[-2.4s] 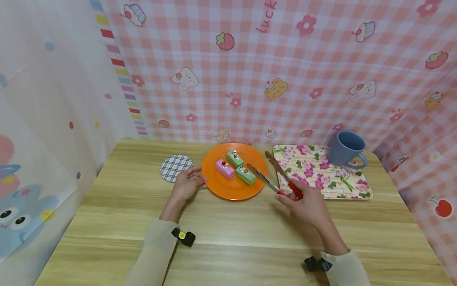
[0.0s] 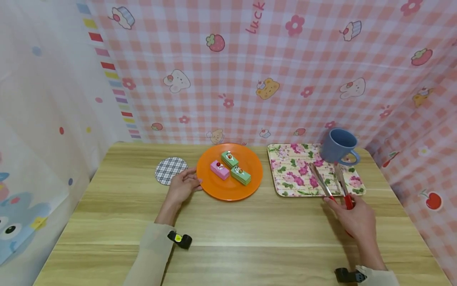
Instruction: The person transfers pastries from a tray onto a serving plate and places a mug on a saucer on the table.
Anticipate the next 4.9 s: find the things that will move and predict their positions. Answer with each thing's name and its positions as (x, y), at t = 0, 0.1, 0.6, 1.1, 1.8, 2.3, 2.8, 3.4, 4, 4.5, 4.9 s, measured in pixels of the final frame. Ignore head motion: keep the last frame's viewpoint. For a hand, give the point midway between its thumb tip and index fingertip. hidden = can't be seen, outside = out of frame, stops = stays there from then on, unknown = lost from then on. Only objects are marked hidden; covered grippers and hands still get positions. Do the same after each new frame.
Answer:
left hand: (200, 173) (200, 173) (200, 173) (200, 173) (200, 173) (199, 172) (191, 168) (177, 165) (170, 169) (167, 172) (167, 172)
right hand: (332, 195) (332, 195) (334, 198) (330, 205) (334, 193) (341, 178) (350, 165) (356, 157) (346, 153) (344, 153) (340, 156)

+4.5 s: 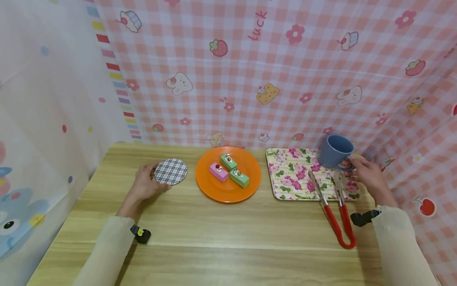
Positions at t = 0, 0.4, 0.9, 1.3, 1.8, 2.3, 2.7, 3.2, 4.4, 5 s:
blue mug: (336, 151) (335, 151) (336, 151) (337, 150) (339, 145) (332, 145) (325, 145) (313, 146) (287, 146) (268, 147)
right hand: (341, 158) (337, 161) (339, 162) (340, 161) (343, 156) (339, 155) (332, 157) (321, 158) (297, 159) (280, 159)

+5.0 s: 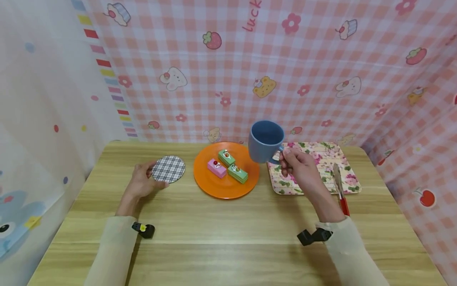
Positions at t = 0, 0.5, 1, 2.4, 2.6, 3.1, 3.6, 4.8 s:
blue mug: (266, 142) (247, 144) (229, 146) (183, 151) (179, 151) (171, 152) (169, 154) (165, 157)
right hand: (278, 154) (261, 155) (243, 157) (196, 161) (191, 161) (183, 160) (179, 163) (184, 171)

